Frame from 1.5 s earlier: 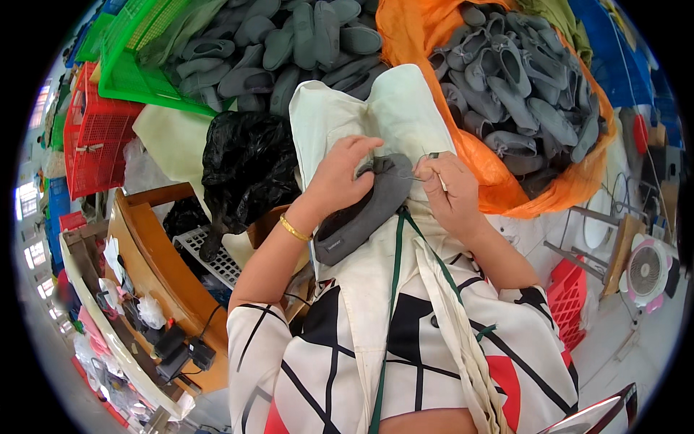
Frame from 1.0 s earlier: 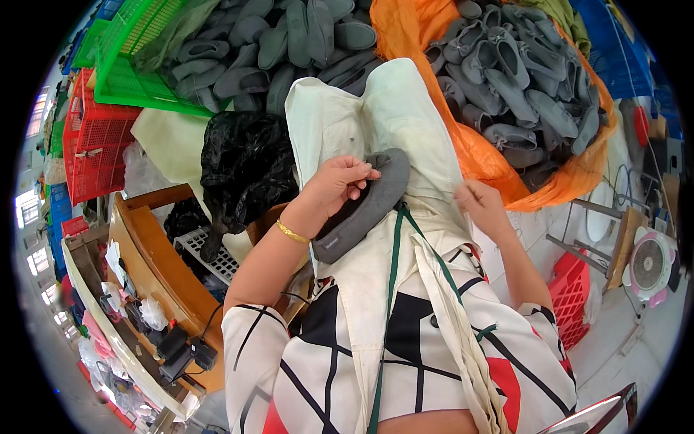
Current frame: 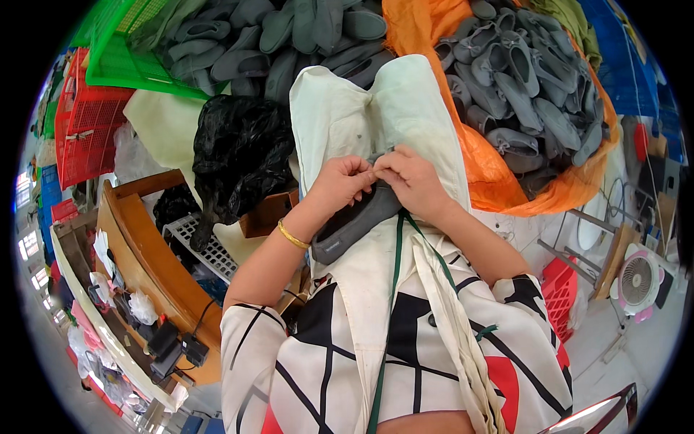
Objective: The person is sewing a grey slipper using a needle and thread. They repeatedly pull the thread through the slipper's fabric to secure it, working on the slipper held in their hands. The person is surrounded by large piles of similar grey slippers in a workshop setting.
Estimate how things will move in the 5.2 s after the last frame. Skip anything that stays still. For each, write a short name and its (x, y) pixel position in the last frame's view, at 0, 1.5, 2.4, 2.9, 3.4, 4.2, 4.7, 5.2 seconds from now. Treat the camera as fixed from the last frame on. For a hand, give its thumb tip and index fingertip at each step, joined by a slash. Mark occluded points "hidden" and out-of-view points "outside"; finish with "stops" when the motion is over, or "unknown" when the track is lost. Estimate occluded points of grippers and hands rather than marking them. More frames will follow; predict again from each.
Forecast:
grey slipper with bow: (361, 215) (371, 211) (366, 212) (372, 205) (378, 205) (375, 209) (369, 210) (375, 209)
needle and thread: (373, 167) hidden (380, 166) (431, 140) (487, 156) (519, 156) (444, 152) (444, 152)
left hand: (373, 172)/(371, 179) (389, 176)/(376, 171) (374, 173)/(371, 176) (378, 180)/(375, 182) (380, 179)/(380, 175) (383, 168)/(384, 164) outside outside
right hand: (382, 173)/(385, 171) (563, 350)/(562, 348) (396, 177)/(392, 171) (443, 135)/(438, 138) (511, 144)/(509, 147) (534, 137)/(530, 136) (417, 184)/(420, 179) (393, 216)/(414, 212)

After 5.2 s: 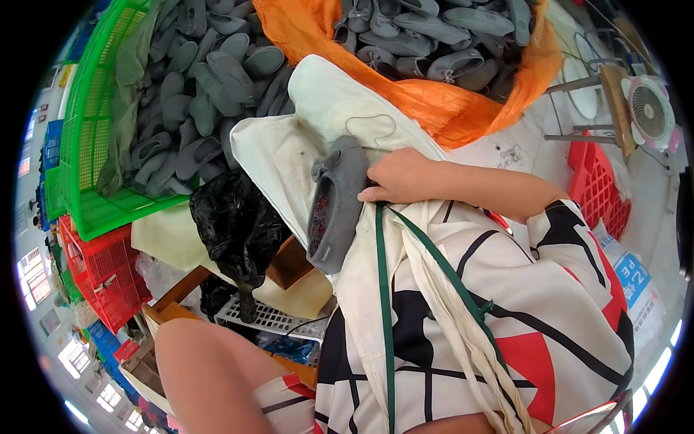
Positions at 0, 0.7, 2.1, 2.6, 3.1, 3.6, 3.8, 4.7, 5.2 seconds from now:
grey slipper with bow: (337, 206) (337, 206) (338, 210) (338, 209) (337, 208) (333, 209) (335, 200) (340, 200) (340, 180)
needle and thread: (374, 125) (374, 125) (374, 125) (374, 125) (374, 125) (374, 125) (374, 125) (374, 156) (493, 86)
metal thread snips: (376, 195) (390, 168) (335, 166) (336, 166) (333, 167) (337, 185) (366, 213) (373, 192) (373, 192)
left hand: outside (280, 277)/(280, 259) (322, 164)/(324, 167) (320, 164)/(323, 167) (321, 163)/(323, 167) (318, 161)/(320, 164) (323, 162)/(326, 163) (342, 191)/(341, 197) (349, 190)/(344, 174)
right hand: (366, 200)/(387, 185) (408, 176)/(399, 173) (347, 169)/(354, 159) (346, 167)/(355, 157) (346, 170)/(350, 160) (354, 194)/(354, 181) (369, 192)/(362, 175) (389, 161)/(384, 153) (503, 49)/(497, 47)

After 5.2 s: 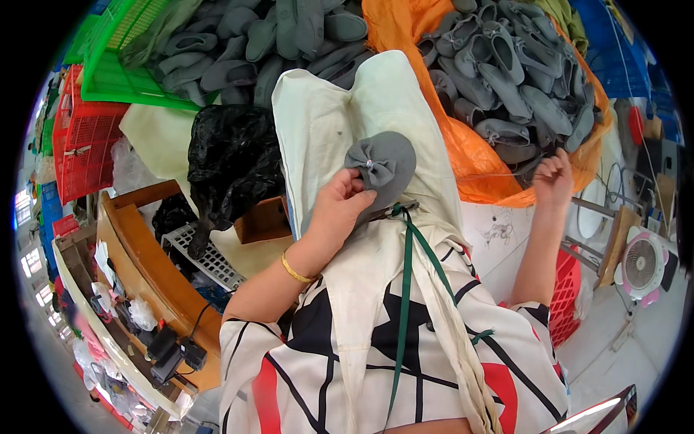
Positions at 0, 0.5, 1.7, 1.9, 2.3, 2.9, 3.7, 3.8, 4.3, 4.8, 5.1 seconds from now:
grey slipper with bow: (371, 180) (350, 185) (541, 66) hidden hidden hidden hidden hidden hidden hidden hidden
needle and thread: (531, 175) (420, 168) (489, 133) (449, 148) (396, 138) (437, 142) (457, 175) (459, 173) (402, 157) (352, 178) (349, 172)
grey fabric bow: hidden hidden (368, 168) (368, 173) (359, 150) (349, 189) (369, 182) (369, 182) (355, 187) (357, 195) (358, 192)
left hand: (372, 193)/(374, 177) (367, 202)/(372, 190) (354, 164)/(355, 155) (360, 169)/(361, 162) (340, 149)/(346, 152) (336, 173)/(344, 183) (356, 193)/(358, 180) (356, 193)/(358, 180) (344, 192)/(346, 180) stops
right hand: (559, 153)/(555, 147) (402, 174)/(404, 168) (520, 121)/(502, 112) (461, 135)/(449, 133) (375, 162)/(370, 155) (370, 193)/(368, 178) (376, 192)/(374, 182) (378, 192)/(375, 184) (393, 171)/(387, 168) (382, 193)/(374, 189) (382, 192)/(372, 189)

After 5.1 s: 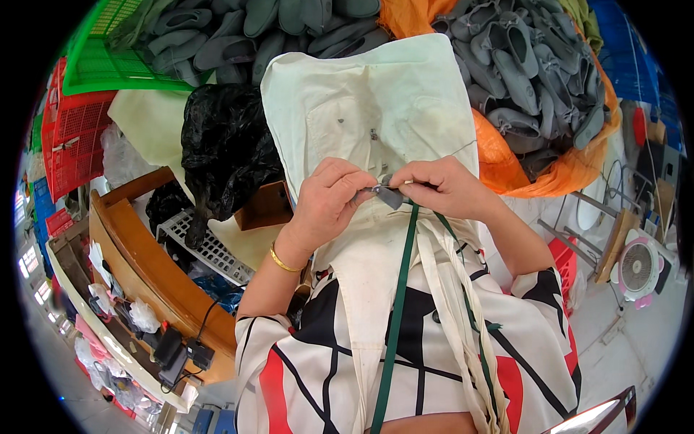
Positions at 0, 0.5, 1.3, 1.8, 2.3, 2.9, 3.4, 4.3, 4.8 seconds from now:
needle and thread: (388, 182) (388, 191) (392, 193) (388, 178) (376, 185) (439, 112) (443, 110) stops
grey fabric bow: (382, 192) (381, 200) (385, 201) (377, 187) (382, 165) (375, 141) (460, 102) (474, 112) (470, 109)
plain grey slipper: hidden hidden hidden hidden hidden hidden (384, 59) (384, 59) (360, 63)
left hand: (367, 193)/(372, 182) (374, 202)/(378, 190) (382, 206)/(383, 196) (382, 193)/(380, 185) (379, 173)/(378, 162) (372, 146)/(373, 139) (381, 53)/(375, 49) (402, 82)/(393, 87) (323, 65)/(319, 61)
right hand: (407, 192)/(395, 188) (403, 195)/(393, 195) (401, 199)/(400, 200) (394, 186)/(392, 174) (384, 204)/(387, 203) (454, 127)/(455, 107) (462, 115)/(467, 104) (472, 117)/(479, 98) (475, 116)/(479, 95)

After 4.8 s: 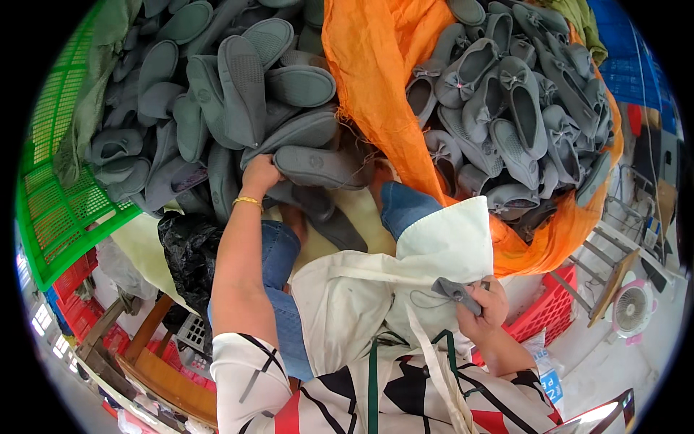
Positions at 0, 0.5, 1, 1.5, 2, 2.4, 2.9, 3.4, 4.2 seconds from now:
needle and thread: (428, 298) (428, 299) (426, 302) (423, 301) (423, 300) (420, 294) hidden hidden (504, 308)
grey fabric bow: (457, 294) (456, 298) (457, 309) (454, 301) (456, 296) (444, 282) (497, 338) (373, 406) (309, 370)
plain grey slipper: (337, 229) (337, 229) (337, 229) (337, 229) (328, 226) (319, 238) outside outside outside
plain grey slipper: (321, 167) (289, 86) stops
plain grey slipper: (327, 166) (302, 173) (309, 186) (309, 186) (309, 186) hidden hidden hidden hidden
left hand: (286, 175)/(281, 165) (341, 159)/(338, 158) (389, 158)/(393, 142) (311, 218)/(309, 210) (316, 242)/(318, 232) (348, 199)/(353, 196) (245, 317)/(278, 305) (318, 418)/(331, 414) (294, 364)/(294, 346)
right hand: (461, 297)/(468, 288) (459, 303)/(466, 291) (452, 315)/(462, 297) (451, 308)/(460, 292) (458, 299)/(464, 292) (454, 289)/(456, 283) (492, 345)/(500, 330) (377, 414)/(371, 399) (514, 300)/(505, 302)

